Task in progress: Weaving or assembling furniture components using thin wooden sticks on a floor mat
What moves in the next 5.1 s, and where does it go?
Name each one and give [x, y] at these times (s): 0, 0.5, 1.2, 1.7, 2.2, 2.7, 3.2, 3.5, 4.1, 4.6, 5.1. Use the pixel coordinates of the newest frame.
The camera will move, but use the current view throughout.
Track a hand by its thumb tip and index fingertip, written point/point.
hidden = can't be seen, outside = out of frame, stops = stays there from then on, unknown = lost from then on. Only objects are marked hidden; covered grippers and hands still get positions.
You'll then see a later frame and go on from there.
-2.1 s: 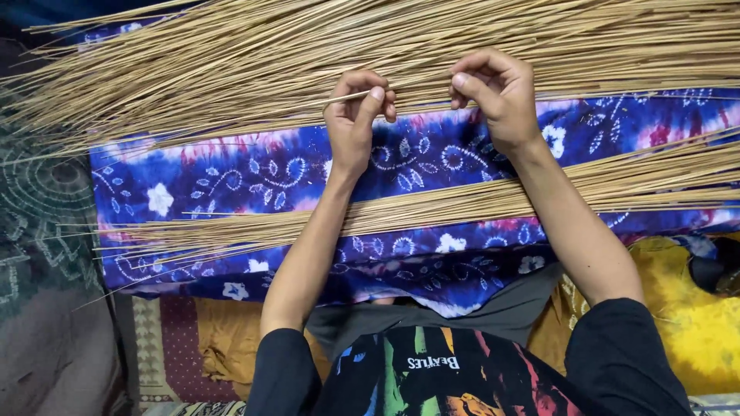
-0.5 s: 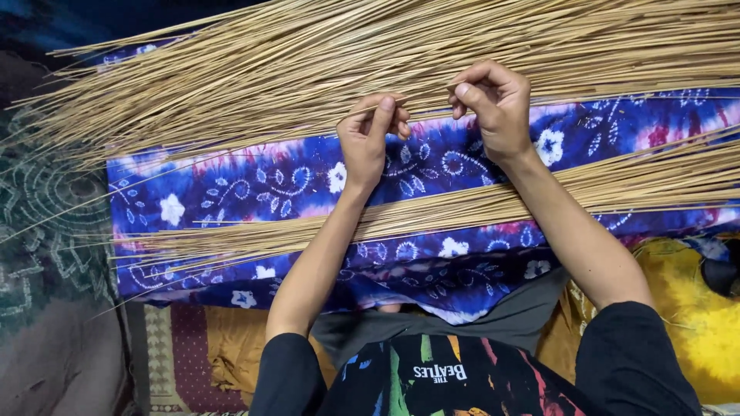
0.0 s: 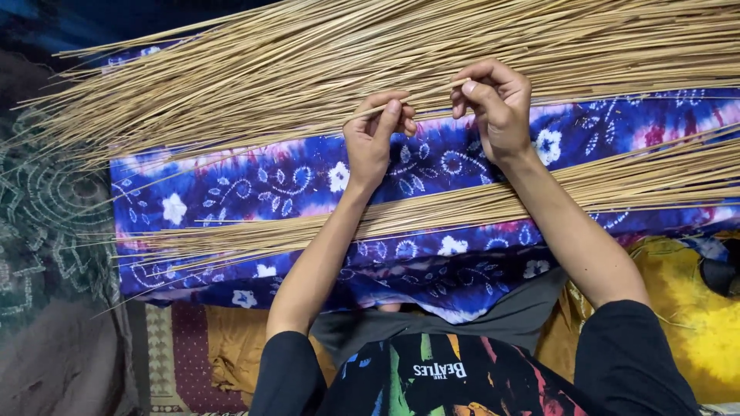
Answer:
long thin wooden stick: [240, 148] [246, 138] [255, 137] [253, 140] [254, 130] [255, 131] [259, 132] [267, 122] [275, 124] [285, 120] [303, 109]
left hand: [397, 107]/[404, 94] [386, 103]/[392, 95] [400, 109]/[402, 97] [402, 112]/[404, 100] [397, 106]/[401, 96] [395, 105]/[397, 95] [402, 109]/[405, 98] [388, 103]/[390, 91] [382, 102]/[382, 92] [374, 99]/[378, 92] [349, 95]/[363, 91]
right hand: [464, 87]/[457, 80] [466, 86]/[462, 78] [454, 96]/[441, 87] [443, 103]/[439, 93] [452, 97]/[451, 88] [455, 94]/[453, 85] [452, 99]/[448, 88] [467, 90]/[466, 80] [471, 85]/[470, 73] [464, 85]/[465, 73] [482, 73]/[479, 63]

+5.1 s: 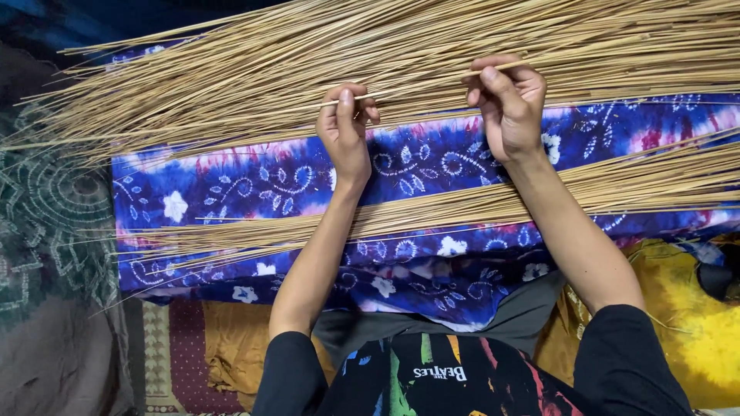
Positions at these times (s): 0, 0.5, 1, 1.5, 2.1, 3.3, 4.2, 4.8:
long thin wooden stick: [306, 107] [327, 109] [356, 105] [384, 103] [412, 102] [428, 101] [432, 113] [463, 93]
left hand: [352, 95]/[366, 91] [376, 98]/[387, 88] [381, 103]/[392, 93] [385, 105]/[397, 94] [401, 107]/[414, 98] [397, 109]/[403, 100] [368, 112]/[380, 111] [393, 114]/[405, 105]
right hand: [483, 75]/[480, 66] [483, 76]/[484, 68] [473, 82]/[474, 75] [483, 81]/[484, 72] [469, 88]/[469, 80] [471, 90]/[469, 85] [429, 111]/[423, 110] [505, 78]/[502, 73]

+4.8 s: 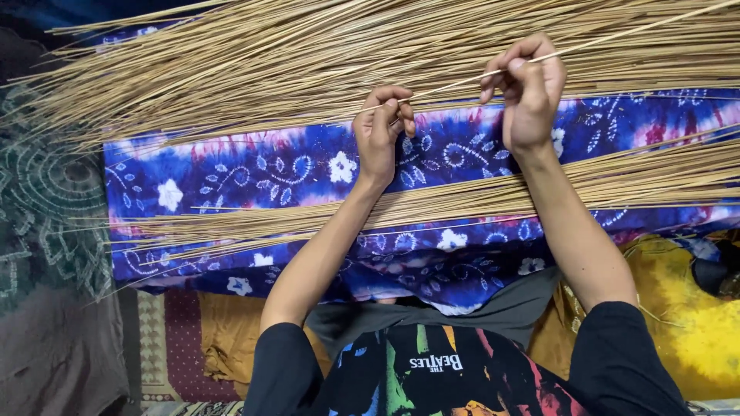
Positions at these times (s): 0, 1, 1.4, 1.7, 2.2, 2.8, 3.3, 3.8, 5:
long thin wooden stick: [468, 81] [492, 75] [490, 76] [493, 72] [495, 74] [504, 81] [499, 76] [491, 69] [469, 66]
left hand: [394, 103]/[407, 94] [406, 100]/[416, 81] [393, 98]/[412, 87] [375, 94]/[403, 75] [384, 93]/[408, 86] [405, 102]/[425, 96] [416, 105]/[441, 100] [356, 92]/[379, 85] [349, 83]/[363, 80]
right hand: [512, 65]/[509, 60] [540, 56]/[536, 53] [492, 72]/[486, 71] [494, 68]/[490, 66] [476, 77]/[472, 72] [507, 75]/[497, 79] [531, 56]/[531, 57] [490, 70]/[488, 63] [482, 66]/[481, 60]

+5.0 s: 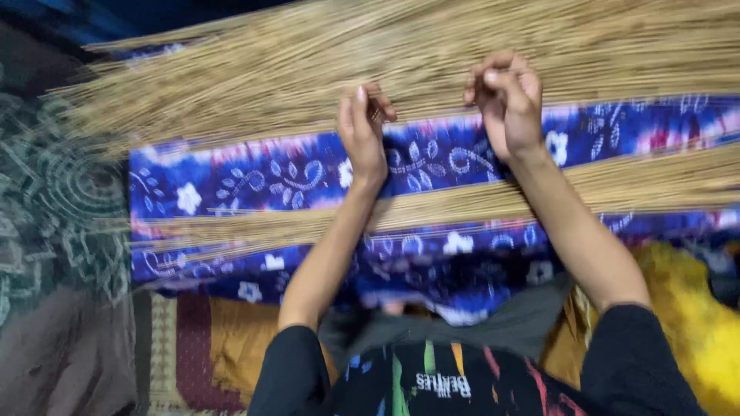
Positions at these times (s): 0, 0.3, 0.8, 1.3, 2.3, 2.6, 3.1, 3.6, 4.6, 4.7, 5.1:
long thin wooden stick: [474, 79] [453, 73] [456, 78] [460, 89] [511, 67] [486, 71] [465, 77] [446, 73] [428, 132] stops
left hand: [363, 93]/[376, 91] [353, 87]/[371, 84] [357, 89]/[372, 87] [404, 100]/[409, 93] [425, 106]/[435, 96] [365, 86]/[386, 82] [359, 88]/[368, 82] [336, 87]/[338, 78] [367, 140]/[378, 133] [351, 141]/[367, 134] [369, 144]/[374, 136]
right hand: [487, 78]/[486, 72] [481, 72]/[481, 65] [501, 63]/[498, 58] [461, 85]/[457, 82] [572, 27]/[577, 25] [489, 62]/[482, 63] [485, 71]/[483, 68] [500, 63]/[499, 56] [471, 125]/[465, 123] [481, 124]/[476, 121] [459, 134]/[450, 133]

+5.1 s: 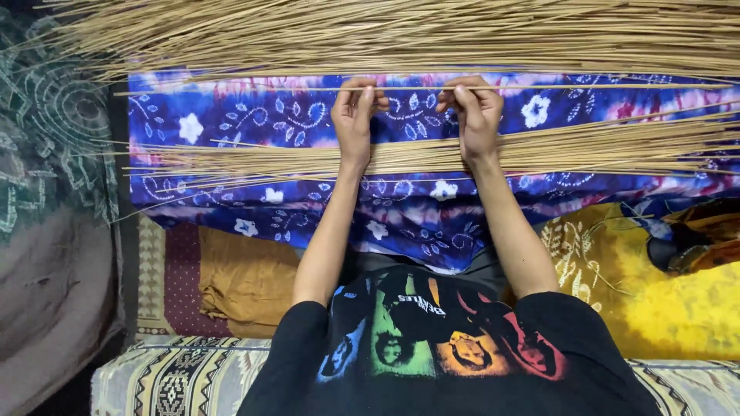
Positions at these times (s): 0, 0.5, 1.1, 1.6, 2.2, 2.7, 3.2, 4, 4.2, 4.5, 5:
long thin wooden stick: [428, 88] [406, 84] [366, 97] [356, 92] [335, 82] [302, 86] [300, 88] [295, 91] [291, 89] [277, 94] [263, 96]
left hand: [369, 91]/[373, 84] [350, 79]/[373, 78] [394, 92]/[396, 86] [380, 88]/[381, 85] [388, 80]/[389, 76] [422, 89]/[420, 85] [400, 80]/[407, 83] [416, 85]/[417, 80] [412, 83]/[413, 79] [425, 92]/[423, 87] [414, 86]/[416, 84]
right hand: [457, 89]/[448, 86] [455, 81]/[446, 81] [462, 82]/[457, 81] [461, 80]/[457, 78] [470, 78]/[463, 77] [442, 92]/[438, 90] [461, 80]/[456, 81] [466, 80]/[458, 78] [468, 79]/[462, 76] [449, 92]/[448, 87] [476, 78]/[461, 81]

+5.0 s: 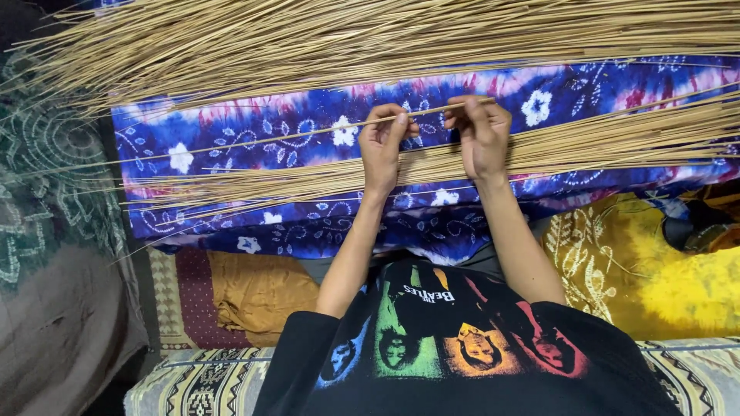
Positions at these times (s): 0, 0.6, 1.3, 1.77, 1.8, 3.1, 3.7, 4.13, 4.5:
long thin wooden stick: [249, 142] [235, 149] [245, 129] [243, 138] [243, 137] [300, 189] [290, 186] [285, 180] [279, 169]
left hand: [403, 115]/[406, 111] [405, 114]/[407, 110] [409, 115]/[411, 108] [395, 111]/[399, 106] [395, 111]/[399, 106] [417, 193]/[418, 187] [408, 179]/[410, 173] [410, 159]/[414, 157] [414, 158]/[417, 154]
right hand: [469, 99]/[453, 102] [471, 102]/[451, 101] [457, 110]/[448, 104] [491, 95]/[467, 92] [495, 94]/[467, 91] [458, 189]/[447, 184] [460, 166]/[451, 160] [466, 149]/[463, 158] [473, 144]/[464, 136]

